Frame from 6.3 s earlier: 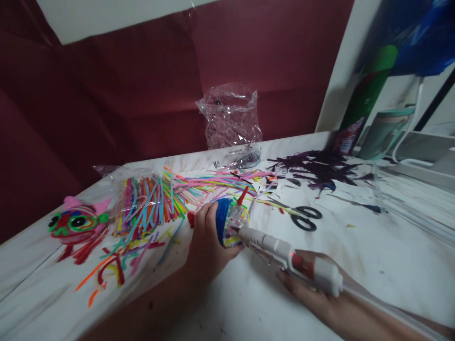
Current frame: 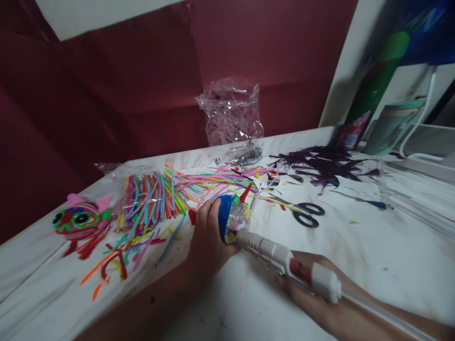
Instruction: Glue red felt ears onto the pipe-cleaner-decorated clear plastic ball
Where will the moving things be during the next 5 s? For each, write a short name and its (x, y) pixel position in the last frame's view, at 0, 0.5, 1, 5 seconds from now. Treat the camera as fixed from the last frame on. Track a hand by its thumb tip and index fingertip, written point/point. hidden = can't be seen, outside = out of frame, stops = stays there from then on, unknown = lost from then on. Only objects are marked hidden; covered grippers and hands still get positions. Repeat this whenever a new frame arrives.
clear plastic ball decorated with pipe cleaners: (233, 219) (233, 219) (232, 220) (280, 178)
white hot glue gun: (289, 262) (297, 248) (298, 241) hidden
left hand: (237, 236)/(222, 201) (238, 236)/(221, 200) (238, 237)/(221, 201) (187, 204)/(186, 210)
right hand: (277, 276)/(293, 295) (282, 263)/(284, 274) (286, 253)/(284, 262) (293, 166)/(274, 171)

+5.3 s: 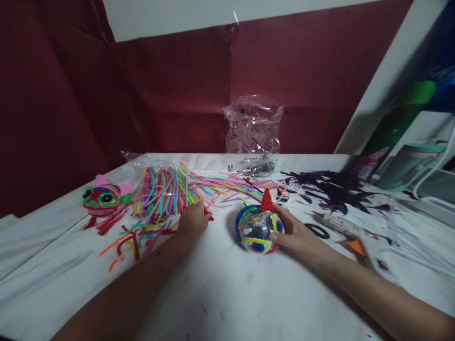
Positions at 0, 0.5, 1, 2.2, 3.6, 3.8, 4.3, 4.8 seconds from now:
red triangular felt ear: (208, 215) (223, 207) (240, 214) (241, 211) stops
left hand: (209, 216)/(206, 213) (221, 205)/(217, 209) (242, 212)/(236, 212) (243, 211)/(237, 214) (243, 207)/(236, 207) (240, 207)/(232, 207) (239, 211)/(234, 208) (236, 204)/(237, 209)
right hand: (270, 233)/(264, 205) (270, 235)/(262, 206) (263, 235)/(262, 208) (268, 231)/(261, 209) (256, 241)/(266, 204) (254, 244)/(267, 206) (254, 242)/(269, 205) (262, 234)/(267, 211)

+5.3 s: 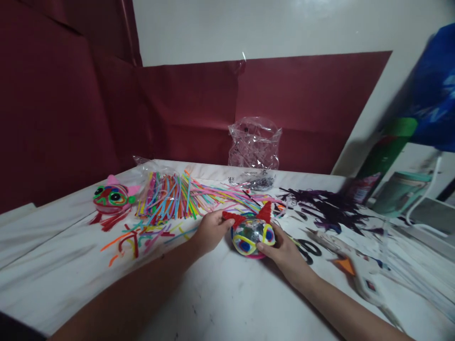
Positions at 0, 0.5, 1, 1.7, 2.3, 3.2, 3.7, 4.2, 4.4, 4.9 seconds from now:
clear plastic ball decorated with pipe cleaners: (252, 236) (251, 237) (250, 238) (250, 238) (249, 238) (253, 229) (249, 230) (248, 230) (247, 229) (243, 228)
red triangular felt ear: (233, 219) (234, 220) (234, 221) (228, 218) (229, 218) (240, 207) (243, 211) (236, 213) (236, 211) (231, 208)
left hand: (235, 221)/(236, 221) (234, 222)/(231, 226) (233, 226)/(236, 225) (236, 221)/(234, 222) (239, 223)/(235, 223) (245, 237)/(238, 210) (245, 245)/(237, 212) (244, 247)/(238, 214) (243, 245)/(239, 213) (239, 240)/(236, 212)
right hand: (256, 241)/(259, 222) (257, 243)/(258, 224) (256, 245)/(257, 225) (254, 245)/(256, 226) (251, 247)/(256, 226) (261, 236)/(261, 221) (256, 241)/(257, 221) (254, 245)/(255, 221) (255, 243)/(255, 220) (281, 218)/(279, 234)

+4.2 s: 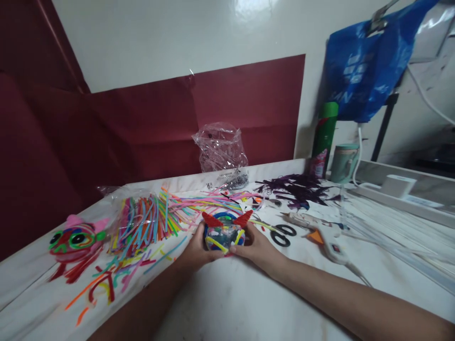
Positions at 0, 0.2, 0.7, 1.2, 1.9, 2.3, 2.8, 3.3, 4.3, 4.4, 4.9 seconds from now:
left hand: (224, 252)/(215, 221) (223, 251)/(216, 220) (219, 247)/(214, 219) (218, 246)/(214, 219) (224, 256)/(220, 222) (225, 259)/(222, 223) (222, 244)/(218, 221) (221, 231)/(217, 220) (222, 237)/(217, 216) (222, 237)/(216, 218) (201, 222)/(200, 226)
right hand: (230, 248)/(231, 223) (230, 246)/(230, 223) (252, 214)/(254, 229) (243, 224)/(250, 230) (238, 231)/(237, 227) (240, 233)/(239, 231) (236, 246)/(230, 219) (232, 255)/(225, 225) (234, 248)/(227, 223) (234, 248)/(228, 224) (236, 246)/(231, 226)

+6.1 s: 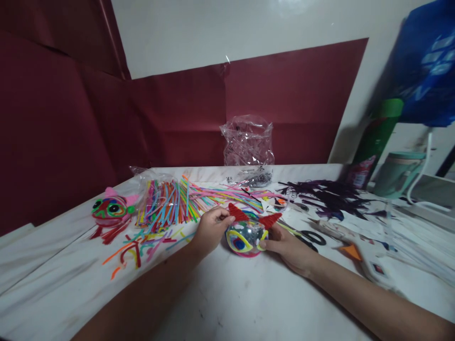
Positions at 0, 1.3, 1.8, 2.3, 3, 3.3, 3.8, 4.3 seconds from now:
clear plastic ball decorated with pipe cleaners: (246, 235) (244, 226) (236, 222) (236, 222) (244, 221) (244, 223) stops
red triangular felt ear: (237, 213) (224, 208) (217, 204) (219, 203) (237, 199) (235, 202) (235, 201) (232, 204)
left hand: (235, 219)/(231, 222) (240, 237)/(237, 209) (232, 223)/(223, 205) (235, 224)/(224, 205) (242, 233)/(233, 208) (245, 239)/(229, 205) stops
right hand: (258, 243)/(252, 221) (259, 234)/(255, 210) (270, 214)/(277, 229) (260, 225)/(262, 219) (258, 231)/(257, 228) (258, 238)/(256, 225) (263, 232)/(262, 223) (263, 232)/(260, 225)

